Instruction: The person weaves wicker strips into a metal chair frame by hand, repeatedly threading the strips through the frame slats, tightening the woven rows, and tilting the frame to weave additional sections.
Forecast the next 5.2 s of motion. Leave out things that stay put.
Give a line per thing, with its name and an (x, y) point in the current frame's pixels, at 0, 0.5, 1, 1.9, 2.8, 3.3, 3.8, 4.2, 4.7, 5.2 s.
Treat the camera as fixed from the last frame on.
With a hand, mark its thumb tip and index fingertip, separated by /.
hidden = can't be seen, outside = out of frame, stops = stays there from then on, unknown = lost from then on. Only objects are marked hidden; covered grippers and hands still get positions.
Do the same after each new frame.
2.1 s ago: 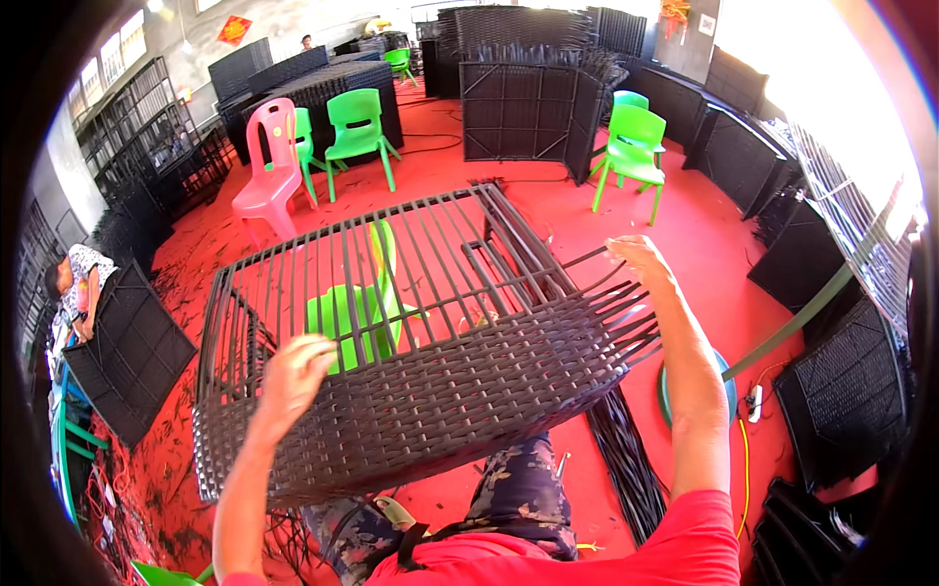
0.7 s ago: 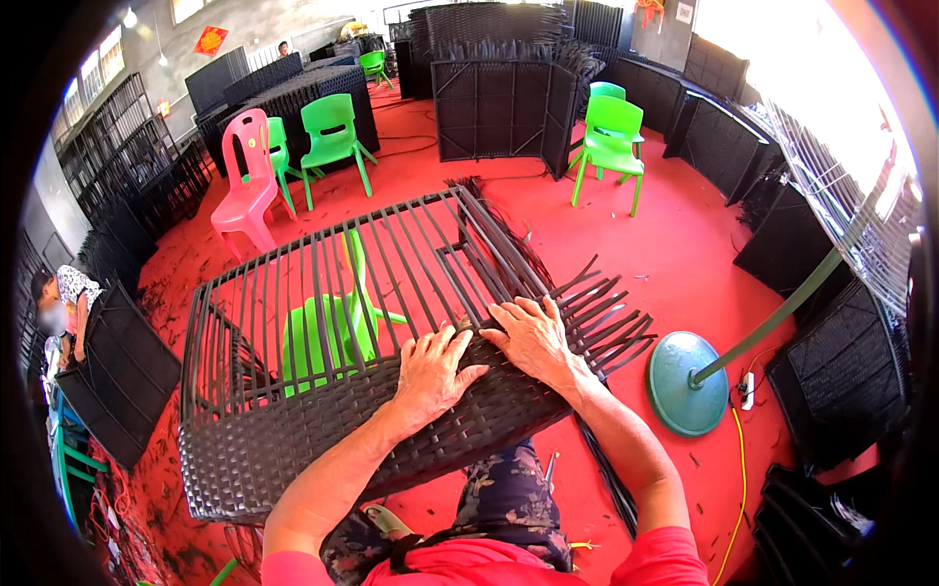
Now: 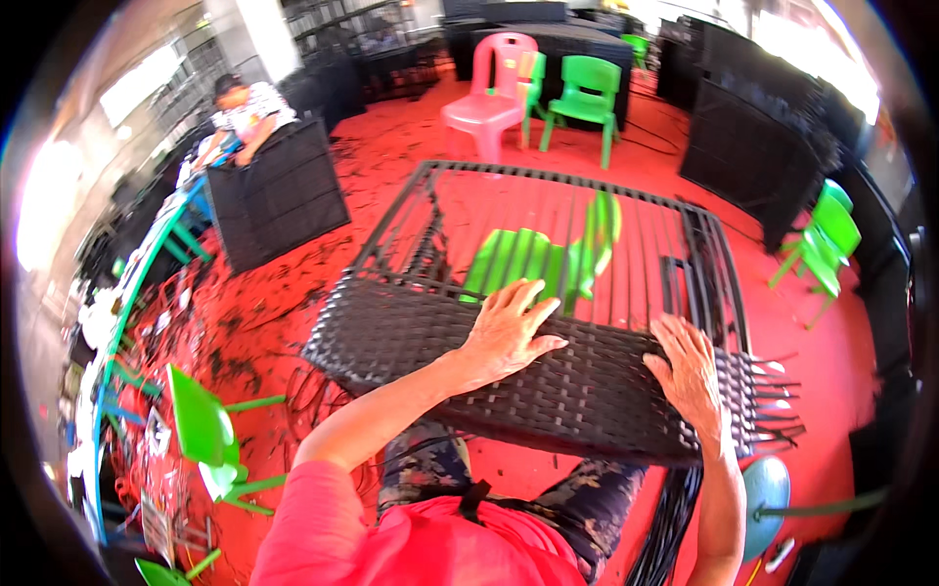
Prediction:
metal chair frame with dark wicker weave: (536, 315) (544, 311) (588, 316) (527, 267) (547, 300) (547, 300) (547, 300) (547, 300) (547, 300) (548, 315)
long dark wicker strip: hidden hidden hidden hidden (647, 517) (635, 547) (633, 520) (633, 499) hidden hidden
left hand: (547, 348)/(544, 308) (457, 292)/(450, 267) (356, 262)/(356, 250) (328, 252)/(321, 239) (628, 530)/(653, 525) (656, 522)/(666, 519) (664, 506)/(671, 501) (623, 503)/(636, 488) (354, 224)/(348, 228) (384, 210)/(376, 233)
right hand: (652, 365)/(661, 331) (649, 353)/(657, 321) (671, 512)/(655, 499) (631, 515)/(635, 513) (634, 542)/(653, 523) (636, 523)/(637, 508) (617, 563)/(623, 555) (640, 506)/(636, 496) (744, 416)/(737, 415) (747, 406)/(740, 406)

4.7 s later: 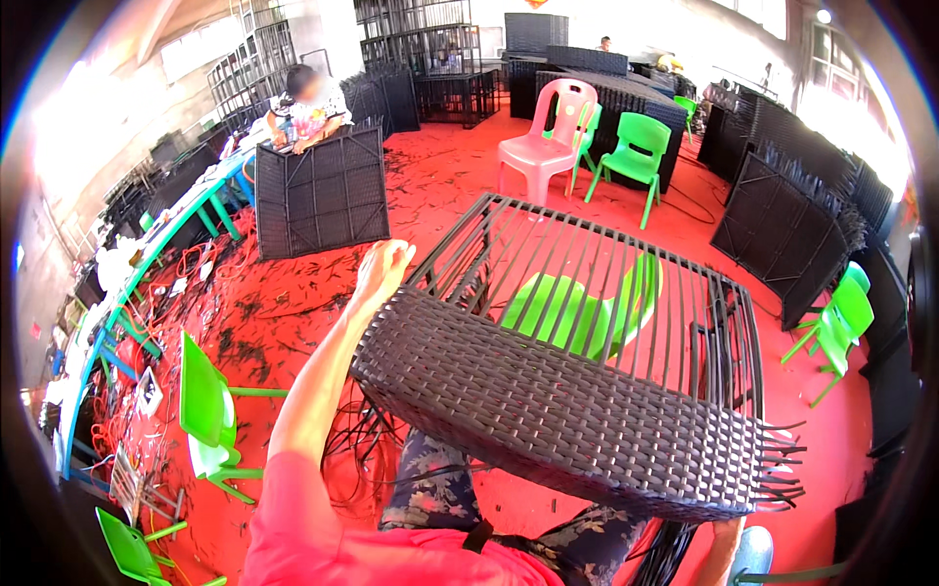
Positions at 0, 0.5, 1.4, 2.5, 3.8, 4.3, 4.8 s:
metal chair frame with dark wicker weave: (565, 352) (566, 372) (545, 359) (565, 399) (602, 396) stops
long dark wicker strip: hidden hidden hidden (783, 483) (771, 421) (760, 408) (735, 410)
left hand: (418, 248)/(409, 250) (442, 241)/(427, 261) (417, 238)/(403, 253) (440, 256)/(434, 250) (738, 416)/(734, 409) (738, 396)/(734, 393) (716, 401)/(714, 389)
right hand: (741, 489)/(734, 488) (745, 480)/(738, 480) (734, 482)/(726, 481) (790, 482)/(782, 484) (792, 418)/(793, 422) (784, 393)/(781, 389) (754, 403)/(755, 412)

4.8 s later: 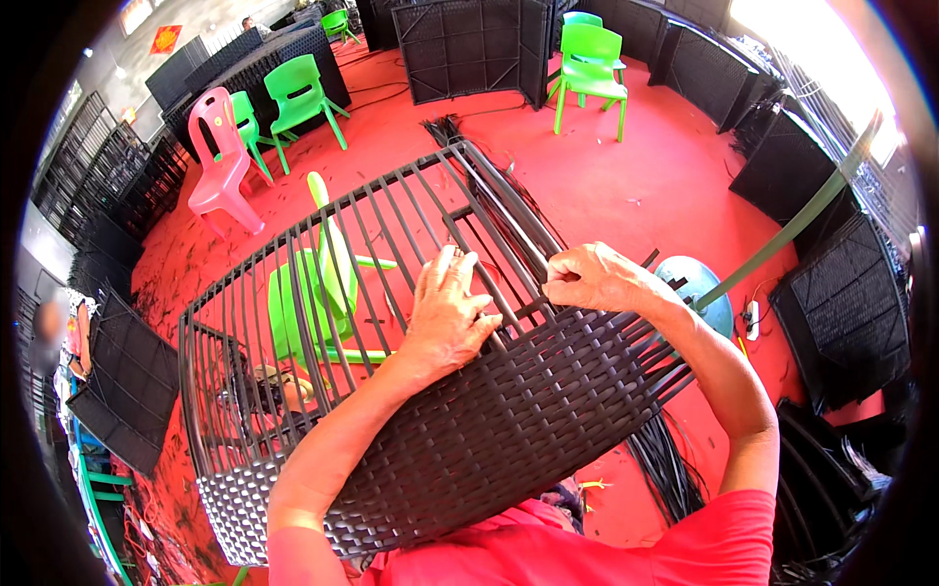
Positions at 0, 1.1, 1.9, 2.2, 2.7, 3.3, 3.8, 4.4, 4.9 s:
metal chair frame with dark wicker weave: (403, 359) (385, 361) stops
long dark wicker strip: (531, 308) (482, 327) (442, 339) (380, 361) (397, 365) (366, 380) (331, 393) (331, 403) (300, 415)
left hand: (497, 316)/(487, 300) (461, 330)/(460, 319) (425, 359)/(421, 339) (373, 372)/(369, 368) (382, 378)/(379, 370) (346, 395)/(344, 381) (302, 395)/(303, 399) (320, 410)/(318, 399) (267, 420)/(273, 424)
right hand: (548, 287)/(562, 288) (494, 315)/(504, 314) (446, 340)/(454, 334) (397, 359)/(398, 346) (402, 354)/(408, 343) (365, 376)/(386, 374) (343, 379)/(343, 362) (329, 400)/(344, 391) (307, 397)/(300, 380)

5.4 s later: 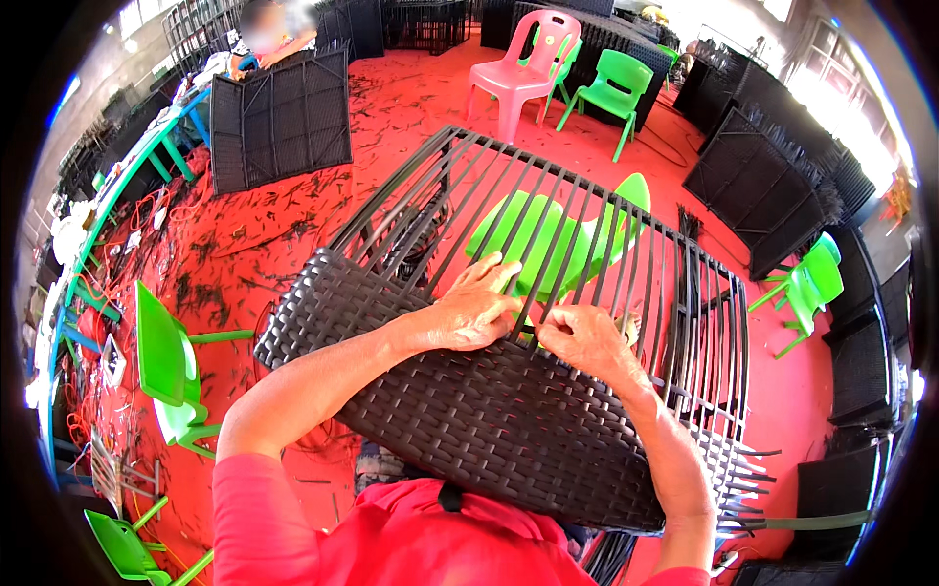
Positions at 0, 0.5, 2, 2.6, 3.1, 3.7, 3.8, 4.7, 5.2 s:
long dark wicker strip: (528, 330) (494, 300) (452, 291) (412, 265) (423, 281) (395, 252) (392, 262) (371, 243) (365, 253)
left hand: (507, 318)/(515, 304) (479, 276)/(473, 282) (426, 285)/(431, 276) (387, 242)/(386, 243) (395, 278)/(396, 268) (357, 230)/(364, 236) (361, 240)/(365, 244) (338, 211)/(341, 213) (337, 228)/(337, 232)
right hand: (546, 323)/(557, 333) (511, 297)/(511, 306) (454, 281)/(471, 293) (415, 257)/(420, 273) (424, 266)/(438, 278) (394, 237)/(395, 253) (393, 245)/(394, 260) (379, 236)/(384, 238) (364, 239)/(372, 254)

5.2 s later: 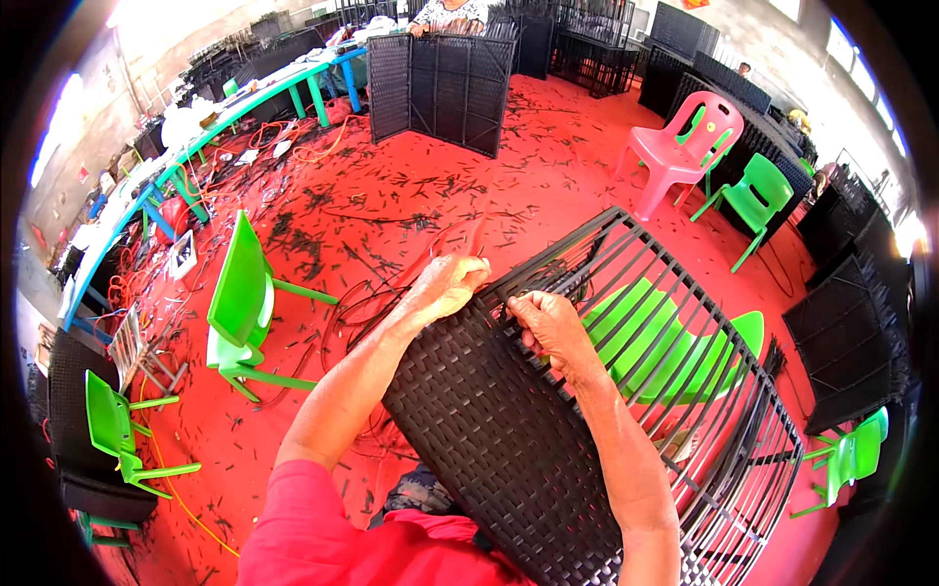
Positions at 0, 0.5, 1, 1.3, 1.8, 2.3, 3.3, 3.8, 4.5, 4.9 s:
long dark wicker strip: (502, 300) (499, 294) (506, 295) (502, 296) (495, 293) (497, 297) (479, 300) (528, 309) stops
left hand: (485, 266)/(481, 268) (485, 275)/(491, 283) (486, 291)/(485, 288) (486, 288)/(483, 281) (483, 281)/(480, 287) (445, 220)/(456, 235) (294, 113)/(296, 135) (388, 197)/(378, 204) (460, 275)/(474, 271) (450, 278)/(463, 271)
right hand: (512, 294)/(513, 310) (510, 294)/(511, 313) (524, 293)/(522, 308) (516, 291)/(517, 308) (509, 295)/(512, 302) (575, 395)/(576, 372) (714, 467)/(731, 448) stops

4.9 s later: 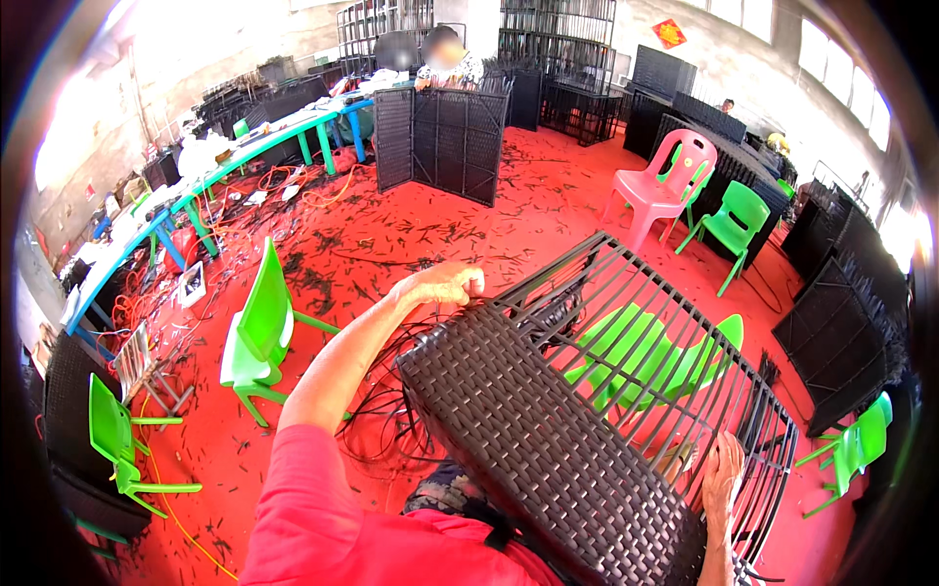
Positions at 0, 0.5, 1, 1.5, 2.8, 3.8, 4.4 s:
metal chair frame with dark wicker weave: (596, 410) (597, 413) (596, 416) (605, 418) (650, 445) (613, 429) (613, 429)
long dark wicker strip: (536, 325) (544, 330) (552, 330) (585, 345) (653, 399) (602, 366) (619, 384)
left hand: (464, 295)/(475, 290) (480, 277)/(477, 282) (384, 185)/(396, 194) (489, 269)/(489, 276) (483, 279)/(483, 282) (385, 234)/(394, 242) (458, 268)/(461, 272)
right hand: (715, 450)/(722, 434) (715, 450)/(722, 435) (712, 446)/(720, 429) (712, 447)/(718, 435) (790, 471)/(783, 463) (819, 537)/(825, 535) (817, 555)/(815, 546)

